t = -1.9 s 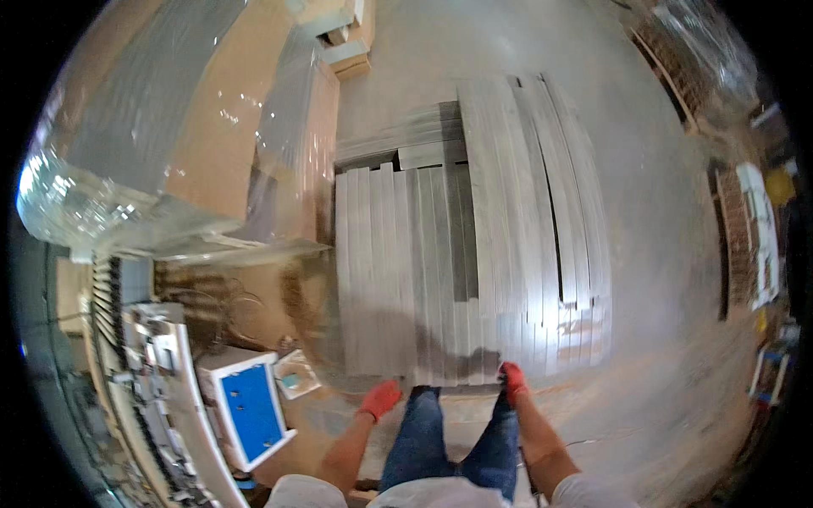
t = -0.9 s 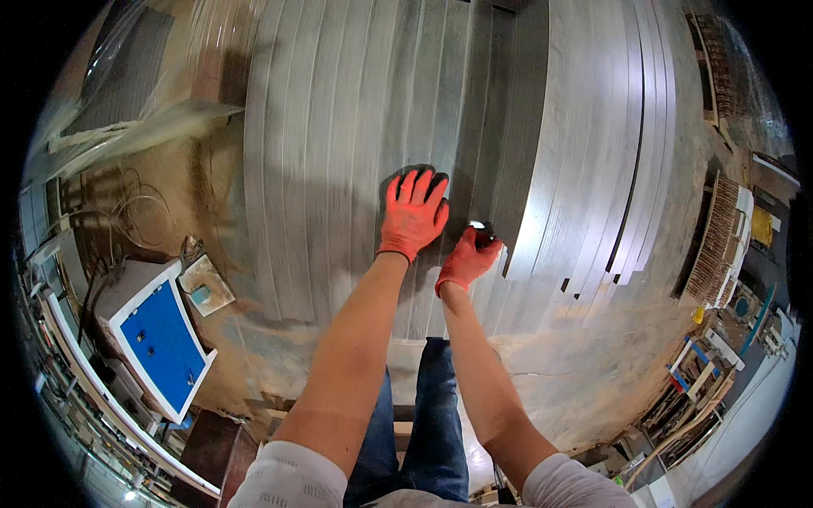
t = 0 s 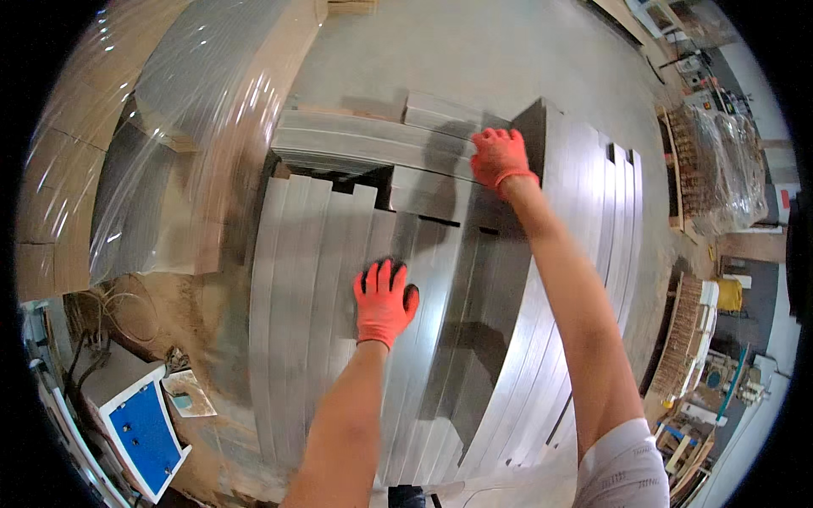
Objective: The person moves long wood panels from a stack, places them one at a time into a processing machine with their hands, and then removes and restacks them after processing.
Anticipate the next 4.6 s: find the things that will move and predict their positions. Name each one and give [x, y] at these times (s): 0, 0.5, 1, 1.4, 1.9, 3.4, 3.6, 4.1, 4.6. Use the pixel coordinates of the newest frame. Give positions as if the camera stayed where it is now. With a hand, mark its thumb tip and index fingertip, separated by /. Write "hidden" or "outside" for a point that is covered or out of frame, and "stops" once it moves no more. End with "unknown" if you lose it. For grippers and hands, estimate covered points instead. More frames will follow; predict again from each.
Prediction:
bundle of long grey wood panels: [521, 298] [526, 282] [525, 316] [514, 357] [503, 367] stops
wider stack of long grey wood panels: [547, 298] [547, 298] [547, 298] [547, 298] [547, 298] [546, 289] [548, 292] [546, 301] [532, 327]
left hand: [412, 292]/[400, 269] [401, 295]/[391, 272] [401, 289]/[391, 267] [403, 288]/[391, 265] [402, 290]/[391, 269] [396, 295]/[386, 272] [398, 294]/[389, 272] [399, 289]/[388, 266] [399, 284]/[388, 263]
right hand: [479, 155]/[481, 142] [498, 132]/[494, 122] [498, 152]/[492, 141] [492, 204]/[488, 190] [484, 181]/[485, 174] [527, 136]/[528, 135] [527, 139]/[532, 140] [503, 171]/[518, 165] [491, 217]/[513, 196]

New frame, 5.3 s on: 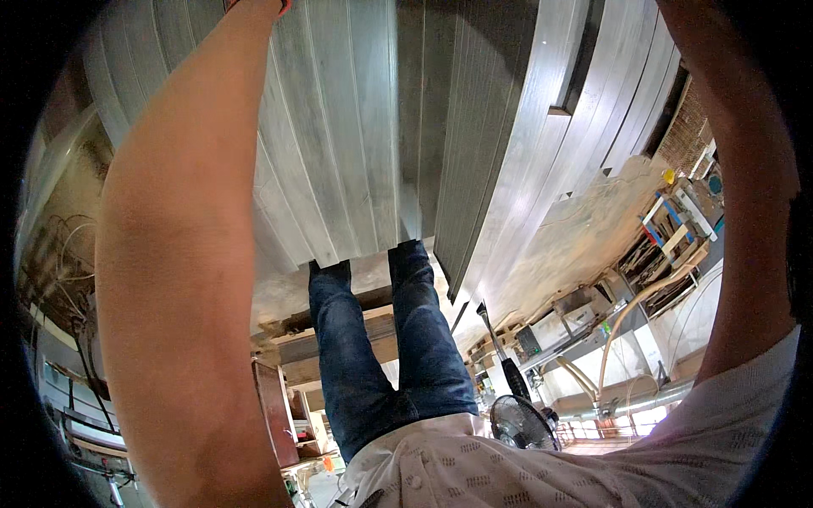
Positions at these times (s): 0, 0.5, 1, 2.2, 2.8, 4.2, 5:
bundle of long grey wood panels: [495, 140] [495, 140] [495, 140] [458, 204] [454, 165] [450, 144] [274, 392]
left hand: outside outside outside [487, 210]/[466, 177] [438, 184]/[433, 161] [464, 62]/[463, 55] [234, 439]/[226, 412]

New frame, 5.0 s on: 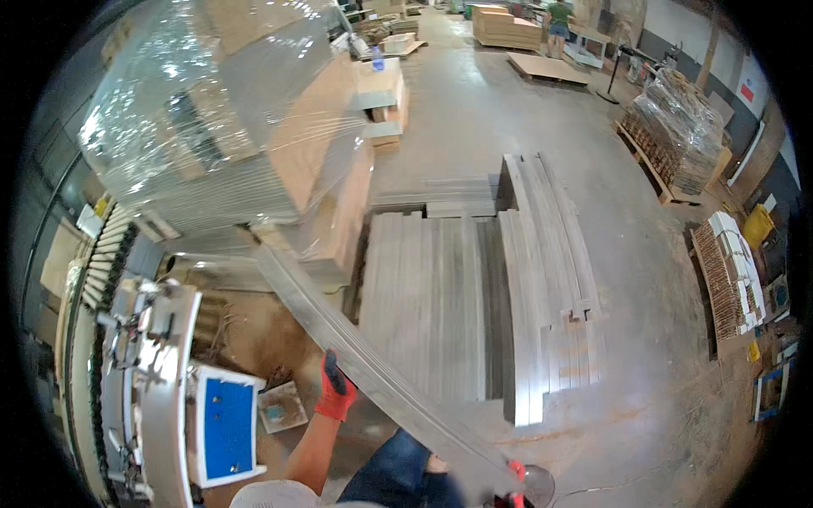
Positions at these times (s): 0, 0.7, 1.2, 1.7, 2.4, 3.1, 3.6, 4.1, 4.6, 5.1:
bundle of long grey wood panels: [365, 366] outside [237, 498] [204, 457] [184, 437] [198, 432] [195, 429] [201, 436] stops
left hand: [326, 352]/[343, 340] outside outside [172, 501]/[175, 491] [153, 464]/[138, 474] [152, 427]/[144, 422] [154, 419]/[147, 416] [153, 410]/[151, 416] [151, 403]/[150, 408] [153, 402]/[151, 406]
right hand: [507, 462]/[507, 451] outside/[391, 481] [257, 469]/[262, 442] [174, 365]/[178, 365] [170, 331]/[173, 337] [197, 355]/[204, 343] [196, 360]/[201, 347] [195, 359]/[201, 347] [206, 343]/[210, 336] [152, 436]/[143, 425]

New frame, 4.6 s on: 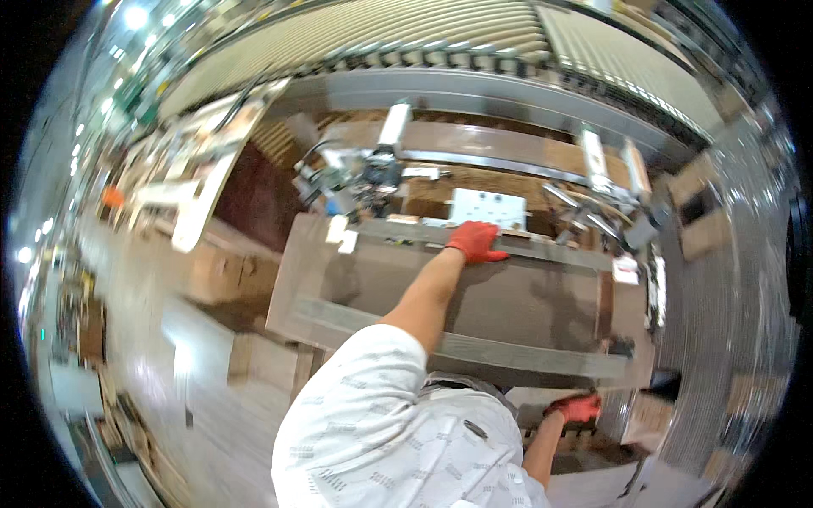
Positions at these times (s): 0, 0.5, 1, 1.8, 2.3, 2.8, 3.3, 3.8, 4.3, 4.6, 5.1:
bundle of long grey wood panels: [467, 354] [467, 354] [467, 354] [467, 354] [467, 354] [466, 336] [458, 338] stops
long grey wood panel: [470, 241] [485, 236] [482, 236] [474, 230] [473, 229] [470, 241] [441, 298] [460, 282] stops
long grey wood panel: hidden hidden hidden hidden hidden hidden [501, 313] [488, 247] [495, 239] [470, 238] [466, 240]
left hand: [501, 255]/[487, 236] [503, 256]/[490, 236] [506, 257]/[492, 237] [499, 254]/[488, 233] [480, 248]/[481, 230] [472, 265]/[475, 245] [463, 320]/[468, 294] [460, 261]/[463, 238] [474, 249]/[475, 230] [485, 253]/[469, 236] [490, 253]/[475, 234]
right hand: [593, 390]/[598, 389] [481, 356]/[491, 324] [479, 365]/[496, 331] [474, 361]/[486, 332] [485, 364]/[503, 337] [483, 367]/[500, 339] [498, 345]/[514, 316] [516, 323]/[529, 308] [507, 343]/[522, 324] [481, 365]/[496, 335] [489, 365]/[501, 339]

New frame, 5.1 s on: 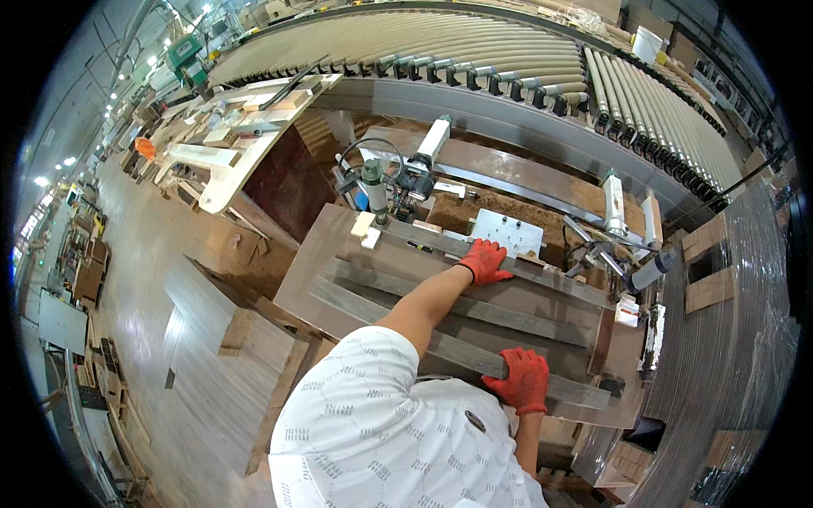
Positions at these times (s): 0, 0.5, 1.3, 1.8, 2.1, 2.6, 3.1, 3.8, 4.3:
long grey wood panel: [489, 259] [490, 255] [497, 250] [535, 267] [546, 276] [550, 281] [547, 333] [550, 342] [556, 348]
left hand: [509, 276]/[499, 256] [510, 272]/[500, 251] [510, 268]/[500, 248] [503, 272]/[498, 252] [499, 269]/[496, 249] [496, 264]/[498, 245] [455, 304]/[462, 284] [450, 310]/[464, 294] [458, 316]/[474, 299]

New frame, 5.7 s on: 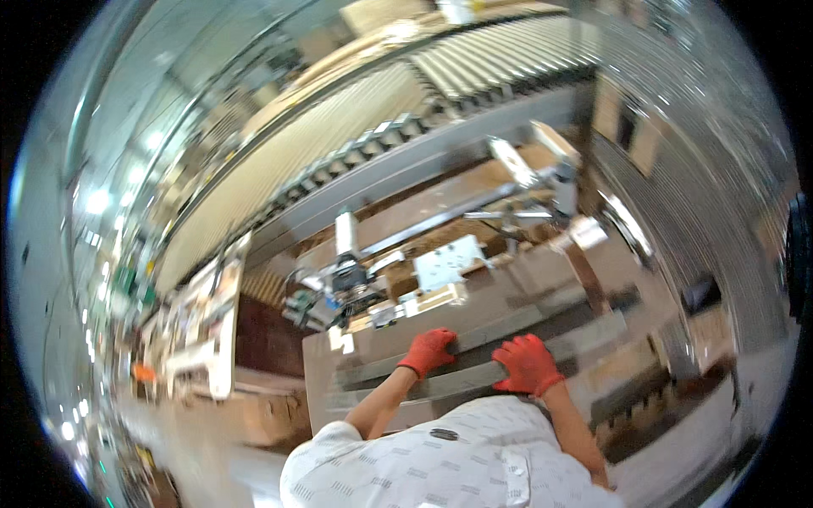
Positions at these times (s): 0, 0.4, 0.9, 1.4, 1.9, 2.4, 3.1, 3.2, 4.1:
long grey wood panel: [464, 339] [441, 346] [518, 318] stops
long grey wood panel: hidden hidden [484, 319] [466, 280] [467, 284] [466, 283] [463, 283] [462, 283] [471, 281]
left hand: [453, 357]/[454, 339] [460, 353]/[458, 331] [469, 341]/[460, 313] [454, 301]/[448, 281] [453, 303]/[450, 283] [458, 297]/[452, 280] [466, 294]/[452, 283] stops
right hand: [498, 387]/[501, 361] [500, 387]/[498, 361] [503, 336]/[504, 306] [497, 352]/[502, 332] [497, 353]/[503, 335] stops

